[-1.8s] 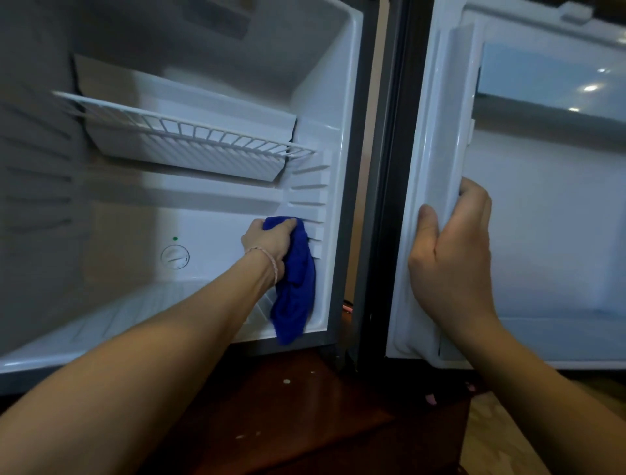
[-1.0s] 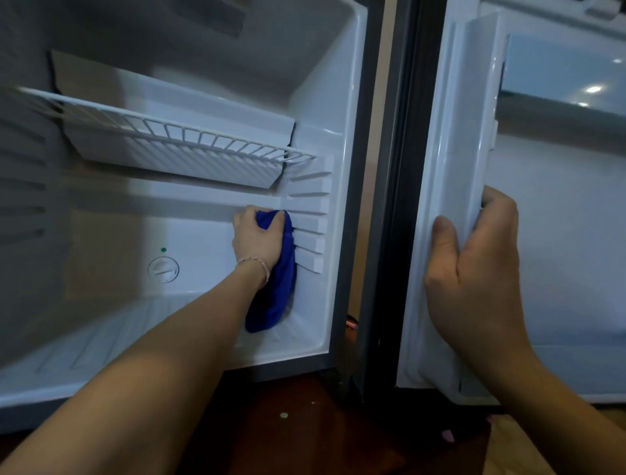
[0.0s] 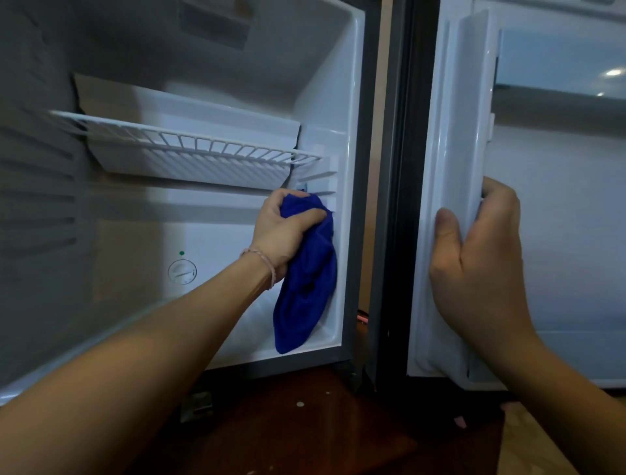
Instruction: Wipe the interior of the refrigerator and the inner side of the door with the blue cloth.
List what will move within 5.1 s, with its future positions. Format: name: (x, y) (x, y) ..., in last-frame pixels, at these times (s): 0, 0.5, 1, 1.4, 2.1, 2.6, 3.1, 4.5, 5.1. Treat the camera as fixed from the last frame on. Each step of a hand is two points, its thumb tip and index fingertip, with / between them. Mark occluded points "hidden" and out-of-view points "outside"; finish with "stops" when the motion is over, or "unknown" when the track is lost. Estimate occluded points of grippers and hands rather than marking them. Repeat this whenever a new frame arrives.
blue cloth: (308, 267) (292, 262) (322, 275) (306, 254) (319, 260) (299, 248) (318, 244) (297, 236) (312, 226)
mini fridge door with light blue shelves: (562, 206) (553, 201) (579, 200) (576, 198) (576, 197) (563, 198) (572, 200) (563, 203) (571, 203)
left hand: (322, 215)/(309, 202) (295, 208)/(281, 211) (322, 211)/(307, 208) (309, 195)/(298, 194) (321, 195)/(310, 193) (296, 196)/(289, 198) (321, 174)/(312, 173) (295, 179)/(285, 184) (316, 164)/(278, 162)

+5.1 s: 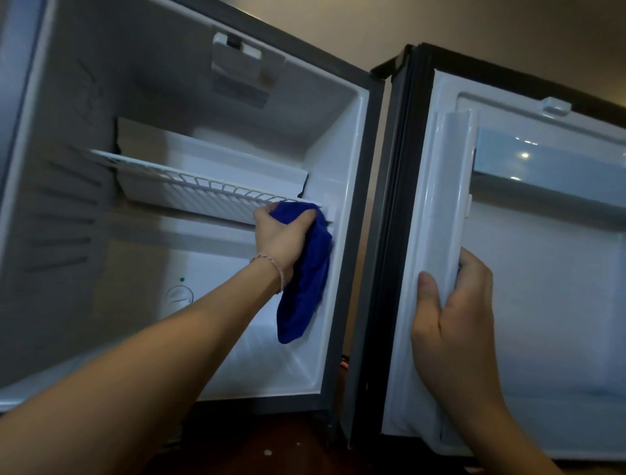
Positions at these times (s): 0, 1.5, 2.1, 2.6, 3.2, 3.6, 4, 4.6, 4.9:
blue cloth: (305, 267) (333, 199) (314, 179) (311, 178) (311, 190) (299, 181) (304, 186) (313, 182) (305, 176)
mini fridge door with light blue shelves: (538, 279) (533, 275) (514, 259) (511, 256) (507, 250) (500, 248) (506, 252) (505, 250) (499, 246)
left hand: (314, 211)/(281, 205) (354, 132)/(334, 120) (334, 120)/(305, 116) (338, 132)/(318, 134) (333, 122)/(310, 121) (310, 128)/(300, 147) (314, 125)/(299, 142) (320, 119)/(310, 135) (308, 125)/(296, 139)
right hand: (422, 274)/(437, 246) (403, 173)/(458, 116) (395, 142)/(448, 96) (396, 144)/(448, 99) (397, 145)/(450, 102) (396, 146)/(448, 104) (395, 148)/(445, 106) (395, 147)/(446, 109) (396, 148)/(450, 107)

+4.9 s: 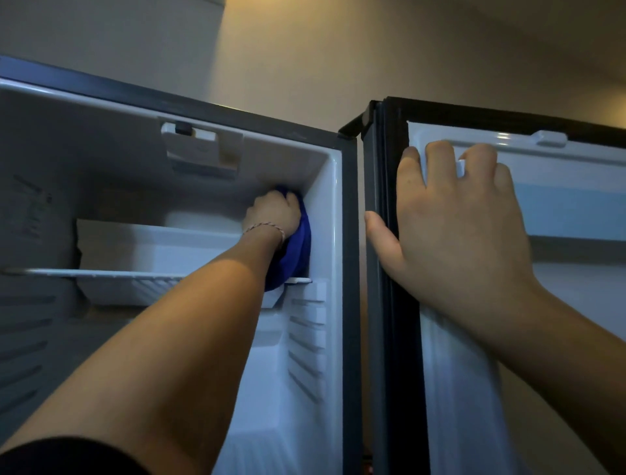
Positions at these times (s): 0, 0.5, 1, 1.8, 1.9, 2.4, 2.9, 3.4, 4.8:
blue cloth: (292, 245) (295, 255) (297, 250) (291, 252) (294, 253) (304, 257) (287, 264) (290, 273) (362, 217)
mini fridge door with light blue shelves: (548, 323) (563, 335) (558, 330) (562, 330) (566, 335) (566, 336) (554, 327) (570, 342) outside
left hand: (287, 193)/(278, 207) (291, 191)/(287, 215) (295, 174)/(295, 199) (288, 191)/(286, 216) (291, 187)/(290, 215) (315, 173)/(313, 191) (284, 212)/(281, 234) (316, 223)/(307, 245) (370, 123)/(357, 136)
right hand: (382, 212)/(435, 158) (378, 216)/(429, 157) (378, 210)/(431, 158) (379, 218)/(431, 161) (378, 216)/(429, 159) (381, 213)/(434, 157) (382, 210)/(434, 156) (379, 212)/(430, 155) (437, 295)/(453, 291)

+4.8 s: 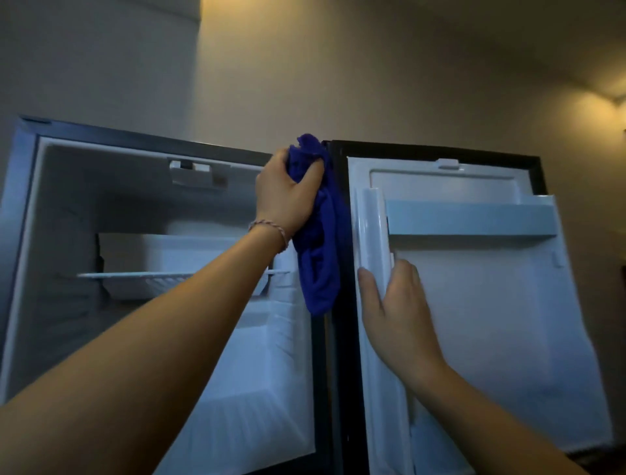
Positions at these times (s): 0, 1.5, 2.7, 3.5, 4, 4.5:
blue cloth: (317, 223) (311, 211) (311, 232) outside outside (338, 314)
mini fridge door with light blue shelves: (462, 304) (485, 305) (489, 305) (492, 298) (484, 288) (493, 299)
left hand: (318, 160)/(310, 169) (321, 152)/(314, 153) (320, 172)/(312, 177) (333, 409)/(321, 412) (336, 420)/(322, 411) (340, 237)/(331, 237)
right hand: (363, 272)/(376, 269) (360, 254)/(372, 273) (356, 252)/(367, 270) (371, 337)/(391, 361) (445, 395)/(494, 449) (445, 413)/(442, 416)

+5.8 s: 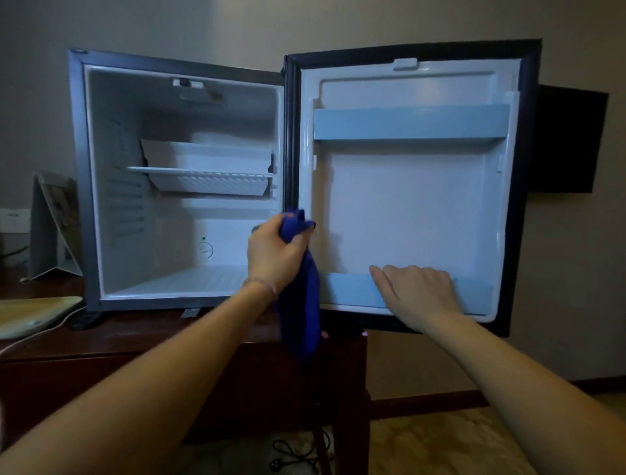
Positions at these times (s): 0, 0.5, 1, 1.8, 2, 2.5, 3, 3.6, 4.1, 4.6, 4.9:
blue cloth: (299, 282) (296, 235) (286, 312) (282, 332) (280, 258) (285, 222) (285, 254) (281, 227) (277, 284) (283, 238) (282, 297)
mini fridge door with light blue shelves: (403, 191) (401, 189) (398, 193) (396, 194) (394, 189) (395, 190) (388, 190) (382, 193) (373, 193) (374, 189) (371, 188)
left hand: (312, 226)/(301, 237) (308, 177)/(292, 184) (298, 253)/(286, 266) (293, 279)/(282, 285) (301, 213)/(289, 200) (323, 221)/(324, 199) (309, 255)/(307, 246) (310, 200)/(307, 193) (299, 279)/(291, 270) (317, 204)/(304, 204) (322, 268)/(303, 270)
right hand: (372, 266)/(388, 285) (368, 270)/(382, 278) (360, 274)/(378, 283) (373, 283)/(412, 305) (369, 282)/(403, 299) (368, 288)/(401, 300) (370, 286)/(409, 298) (365, 289)/(406, 300) (353, 295)/(396, 304) (361, 290)/(401, 299) (363, 292)/(398, 299)

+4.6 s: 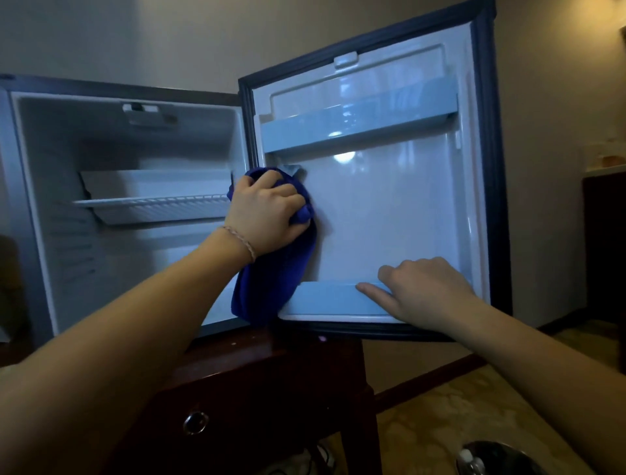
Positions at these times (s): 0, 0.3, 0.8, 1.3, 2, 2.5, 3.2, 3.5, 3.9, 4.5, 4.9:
blue cloth: (274, 250) (285, 306) (319, 308) (324, 311) (313, 307) (323, 298) (367, 310) (344, 312) (376, 305) (324, 317) (409, 304)
left hand: (303, 213)/(290, 215) (320, 270)/(300, 277) (344, 268)/(327, 238) (358, 281)/(330, 264) (309, 269)/(302, 215) (297, 233)/(254, 187) (296, 231)/(251, 194) (296, 230)/(253, 195) (295, 233)/(255, 197) stops
right hand: (360, 283)/(394, 285) (362, 285)/(390, 287) (384, 293)/(388, 286) (372, 267)/(378, 244) (302, 268)/(325, 271) (329, 274)/(330, 265) (336, 300)/(333, 253) (293, 297)/(301, 267) (341, 287)/(343, 266) (278, 290)/(296, 276) (366, 282)/(372, 264)

